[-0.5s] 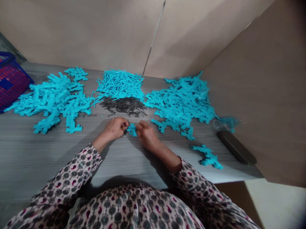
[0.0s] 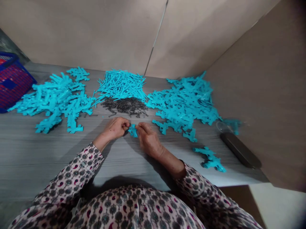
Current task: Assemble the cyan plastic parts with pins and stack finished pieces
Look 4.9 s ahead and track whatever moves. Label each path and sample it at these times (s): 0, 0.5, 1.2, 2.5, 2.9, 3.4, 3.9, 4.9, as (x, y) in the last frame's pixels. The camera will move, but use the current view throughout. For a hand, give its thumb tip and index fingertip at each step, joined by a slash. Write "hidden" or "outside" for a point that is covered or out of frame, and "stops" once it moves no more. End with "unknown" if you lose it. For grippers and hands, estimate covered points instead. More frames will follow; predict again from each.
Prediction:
cyan toy gun shell half (smooth cover): hidden hidden hidden hidden (64, 98) (129, 128) (132, 126) (131, 129)
left hand: (125, 128)/(128, 129) (124, 128)/(127, 129) (92, 116)/(95, 115) (82, 114)/(83, 107) (76, 99)/(71, 100) (130, 128)/(127, 126) (131, 128)/(131, 126) (128, 130)/(130, 128)
right hand: (139, 132)/(132, 128) (135, 134)/(130, 132) (135, 134)/(131, 134) (148, 123)/(141, 121) (144, 123)/(138, 122) (133, 128)/(134, 125) (137, 125)/(137, 123) (143, 125)/(139, 126)

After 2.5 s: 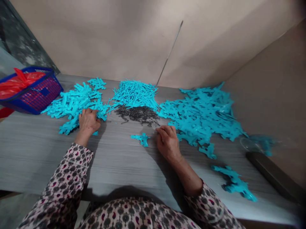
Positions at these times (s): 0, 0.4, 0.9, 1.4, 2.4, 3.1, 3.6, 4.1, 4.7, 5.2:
cyan toy gun shell half (smooth cover): hidden (87, 105) (142, 136) (145, 134) (143, 137) stops
left hand: (98, 119)/(99, 112) (96, 106)/(92, 106) (142, 137)/(139, 134) (143, 136)/(143, 134) (140, 138)/(142, 136) (139, 138)/(141, 135) (137, 138)/(141, 135) stops
right hand: (160, 133)/(154, 130) (157, 133)/(151, 131) (146, 137)/(147, 134) (149, 134)/(149, 132) (155, 134)/(151, 135) (154, 134)/(150, 135) (154, 135)/(150, 136) (153, 138)/(148, 135) (148, 142)/(144, 134) (146, 143)/(144, 133)

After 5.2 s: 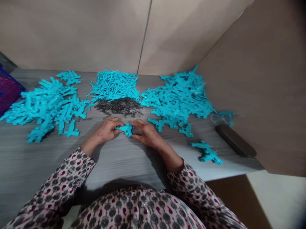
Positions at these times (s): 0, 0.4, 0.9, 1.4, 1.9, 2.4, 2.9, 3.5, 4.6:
right hand: (132, 135)/(128, 125) (132, 135)/(129, 125) (132, 135)/(128, 127) (130, 135)/(125, 131) (129, 134)/(125, 130) (126, 135)/(125, 133) (127, 136)/(125, 136) stops

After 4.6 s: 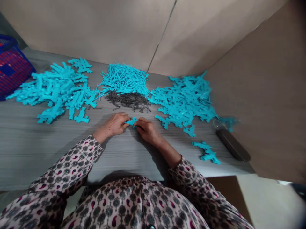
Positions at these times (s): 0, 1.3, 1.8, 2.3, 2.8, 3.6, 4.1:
left hand: (129, 124)/(131, 123) (129, 123)/(130, 124) (129, 123)/(130, 124) (129, 123)/(132, 121) (133, 119)/(135, 119) (141, 121)/(137, 117) (140, 121)/(138, 118)
right hand: (136, 126)/(133, 128) (134, 127)/(132, 132) (134, 127)/(133, 132) (136, 128)/(133, 129) (138, 125)/(137, 125) (138, 123)/(138, 123) (137, 123)/(137, 126)

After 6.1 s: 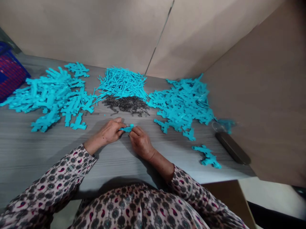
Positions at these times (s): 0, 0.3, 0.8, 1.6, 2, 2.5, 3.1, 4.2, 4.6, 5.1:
cyan toy gun shell half (smooth cover): (128, 129) (127, 129) (127, 130) (126, 131) (125, 131) (124, 131) (125, 130) (133, 135) (133, 138) (133, 132)
left hand: (124, 130)/(126, 132) (124, 130)/(127, 131) (122, 130)/(125, 131) (120, 133)/(123, 129) (119, 132)/(123, 128) (122, 132)/(123, 130) (121, 132)/(124, 129) (135, 139)/(131, 138) (139, 143)/(133, 140) (135, 137)/(133, 132)
right hand: (131, 134)/(129, 141) (130, 134)/(129, 141) (130, 131)/(126, 130) (129, 130)/(126, 134) (128, 130)/(126, 133) (126, 131)/(125, 134) (126, 130)/(124, 129) (135, 140)/(139, 143) (137, 144)/(145, 151) (139, 140)/(142, 143)

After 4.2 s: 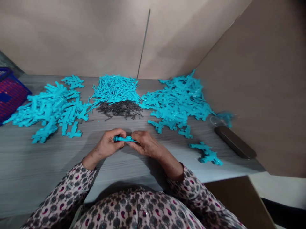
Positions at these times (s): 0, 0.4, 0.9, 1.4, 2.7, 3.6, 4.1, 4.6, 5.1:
left hand: (127, 142)/(123, 141) (129, 146)/(124, 143) (126, 140)/(125, 136) (128, 139)/(128, 136) (127, 141)/(130, 137) (125, 140)/(127, 140) (125, 143)/(128, 141) (126, 143)/(129, 144) (127, 143)/(122, 146)
right hand: (127, 143)/(132, 145) (127, 147)/(136, 153) (128, 142)/(133, 146) (130, 140)/(131, 146) (130, 143)/(130, 147) (131, 139)/(129, 141) (130, 139)/(128, 138) (129, 144)/(127, 143) (128, 142)/(129, 145)

